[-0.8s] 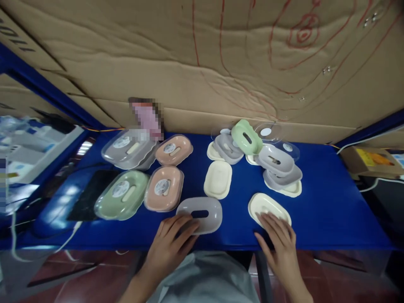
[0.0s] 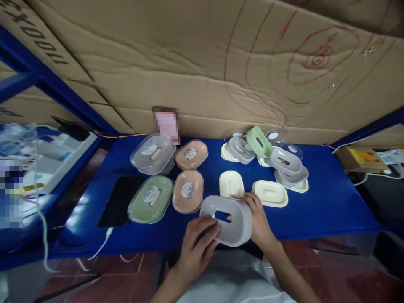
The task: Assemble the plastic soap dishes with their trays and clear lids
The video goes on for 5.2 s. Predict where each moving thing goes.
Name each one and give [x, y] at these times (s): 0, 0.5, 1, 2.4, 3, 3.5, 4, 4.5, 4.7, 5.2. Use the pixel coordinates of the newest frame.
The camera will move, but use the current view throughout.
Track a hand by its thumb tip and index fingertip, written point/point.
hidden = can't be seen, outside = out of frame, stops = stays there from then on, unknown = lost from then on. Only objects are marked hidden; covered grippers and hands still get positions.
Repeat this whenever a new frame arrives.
grey slotted tray: [225, 220] [235, 192] [231, 193] [231, 200] [223, 161] [189, 153] stops
cream soap dish base: [231, 184] [231, 184] [237, 204] [233, 207] hidden hidden hidden hidden hidden hidden
clear lid with sticker: [245, 146] [245, 146] [245, 146] [230, 196] [223, 158] [189, 150] [190, 146] stops
cream soap dish base: [270, 194] [270, 194] [270, 194] [270, 194] [270, 194] [270, 194] [251, 201] [229, 203] [231, 199] [230, 197]
grey slotted tray: [240, 150] [240, 150] [240, 150] [240, 150] [240, 150] [240, 150] [240, 150] [238, 157] [237, 175] [231, 197]
left hand: [214, 237]/[219, 229] [226, 205]/[232, 198] [225, 207]/[231, 202] [229, 212]/[228, 195] [208, 216]/[210, 204] [195, 224]/[201, 216] [249, 232]/[254, 213] [223, 221]/[224, 214] [225, 214]/[227, 200] [225, 215]/[230, 203]
right hand: [239, 211]/[232, 194] [253, 214]/[258, 196] [248, 202]/[238, 193] [235, 216]/[225, 194] [228, 176]/[215, 151] [206, 166]/[189, 148] [251, 199]/[244, 183] [245, 169]/[242, 162] [249, 188]/[243, 180] [246, 203]/[237, 194]

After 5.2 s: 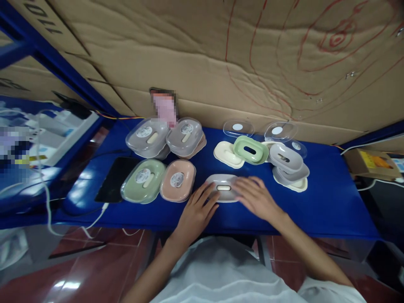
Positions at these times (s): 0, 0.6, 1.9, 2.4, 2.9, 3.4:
clear lid with sticker: [238, 128] [231, 133] [222, 184] [221, 183] [222, 188] [222, 186]
left hand: [215, 204]/[221, 194] [214, 204]/[218, 197] [214, 202]/[211, 180] [214, 201]/[214, 181] [213, 203]/[213, 185] [215, 205]/[215, 185]
right hand: [238, 196]/[230, 186] [238, 139]/[238, 127] [223, 201]/[219, 185] [220, 202]/[215, 185] [223, 207]/[214, 194] [224, 206]/[215, 192]

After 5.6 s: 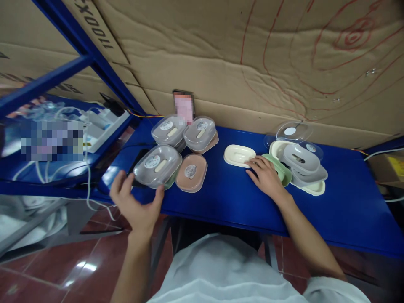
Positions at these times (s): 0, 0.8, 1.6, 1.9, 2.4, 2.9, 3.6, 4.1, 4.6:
cream soap dish base: [239, 156] [234, 171] [235, 171] hidden hidden hidden [233, 169] [235, 174] [235, 173]
green slotted tray: [278, 170] [263, 157] [235, 170] [237, 166] [235, 165] [235, 165] [232, 168] [234, 174] [234, 172]
clear lid with sticker: [293, 132] [293, 132] [293, 132] [293, 132] [293, 132] [293, 132] [293, 132] [292, 133] [262, 151]
left hand: [165, 185]/[135, 169] [230, 187]/[242, 180] [229, 182]/[237, 174] [228, 182]/[236, 173] [227, 184]/[237, 175] [229, 183]/[237, 174] [225, 184]/[235, 175] [225, 189]/[232, 185] [226, 188]/[233, 183]
right hand: [248, 170]/[245, 163] [274, 155]/[273, 158] [245, 193]/[241, 173] [248, 182]/[239, 173] [245, 186]/[240, 173] [246, 181]/[237, 170] [241, 184]/[234, 174] [284, 143]/[290, 128] [264, 155]/[262, 152]

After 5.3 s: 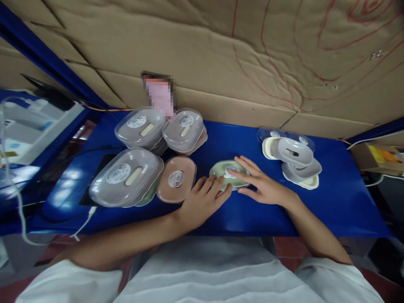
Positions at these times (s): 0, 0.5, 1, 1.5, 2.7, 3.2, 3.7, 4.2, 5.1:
green slotted tray: [229, 175] [224, 183] [222, 174] [216, 151] stops
clear lid with sticker: [230, 173] [228, 176] [227, 169] [220, 141] stops
grey slotted tray: [295, 152] [295, 152] [295, 152] [295, 152] [243, 166] [230, 175] [232, 180] [234, 178] [234, 165]
cream soap dish base: [271, 148] [271, 148] [271, 148] [272, 148] [227, 178] [230, 177] [232, 180] hidden hidden
clear lid with sticker: [271, 136] [271, 136] [271, 136] [271, 136] [271, 136] [271, 136] [250, 156] [237, 174] [236, 162]
left hand: [219, 192]/[229, 186] [217, 191]/[226, 184] [216, 188]/[227, 180] [224, 203]/[233, 196] [230, 206]/[239, 188] [224, 196]/[228, 188] [224, 198]/[223, 196] [217, 191]/[228, 185] [228, 204]/[240, 202]
right hand: [240, 191]/[229, 172] [235, 193]/[226, 173] [235, 187]/[226, 168] [255, 155]/[256, 138] [242, 186]/[236, 167] [236, 194]/[227, 182] [251, 169]/[251, 148] [252, 187]/[243, 168] [239, 183]/[232, 159]

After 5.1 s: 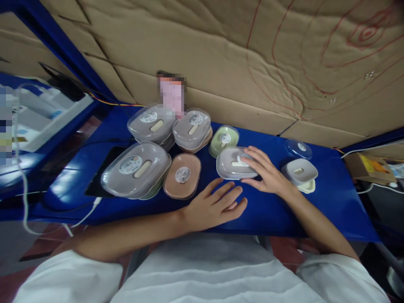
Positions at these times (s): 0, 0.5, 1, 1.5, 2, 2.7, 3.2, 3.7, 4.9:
grey slotted tray: [237, 164] [223, 134] stops
clear lid with sticker: [240, 161] [224, 130] stops
grey slotted tray: [300, 172] [300, 172] [282, 169] [238, 180] [236, 172] [236, 176] [235, 176] [238, 178] [269, 155]
cream soap dish base: [306, 185] [306, 185] [306, 185] [294, 176] [265, 162] [237, 176] [236, 177] [239, 178] [269, 157]
clear lid with sticker: [299, 149] [299, 149] [299, 149] [299, 149] [299, 149] [299, 149] [289, 149] [241, 172] [270, 151]
left hand: [232, 200]/[244, 199] [229, 201]/[240, 196] [230, 202]/[239, 194] [231, 201]/[231, 190] [227, 188]/[228, 183] [228, 191]/[228, 187] [227, 192]/[225, 188] [226, 191]/[235, 175] [200, 194]/[201, 183]
right hand: [242, 181]/[237, 158] [240, 143]/[226, 127] [276, 183]/[274, 167] [284, 174]/[283, 163] [263, 179]/[262, 160] [246, 190]/[239, 174] [284, 155]/[292, 143] [257, 186]/[252, 167] [268, 165]/[273, 149]

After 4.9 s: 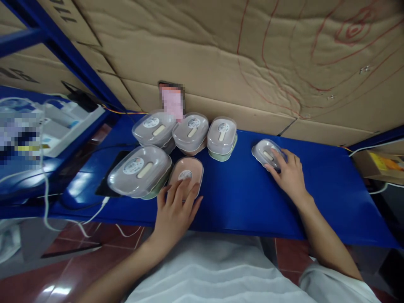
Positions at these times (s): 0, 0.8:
pink soap dish: [186, 178] [219, 187]
clear lid with sticker: [186, 175] [197, 169]
clear lid with sticker: [269, 151] [279, 150]
left hand: [198, 195]/[199, 184] [199, 186]/[196, 174]
right hand: [267, 165]/[272, 149] [266, 170]/[265, 155]

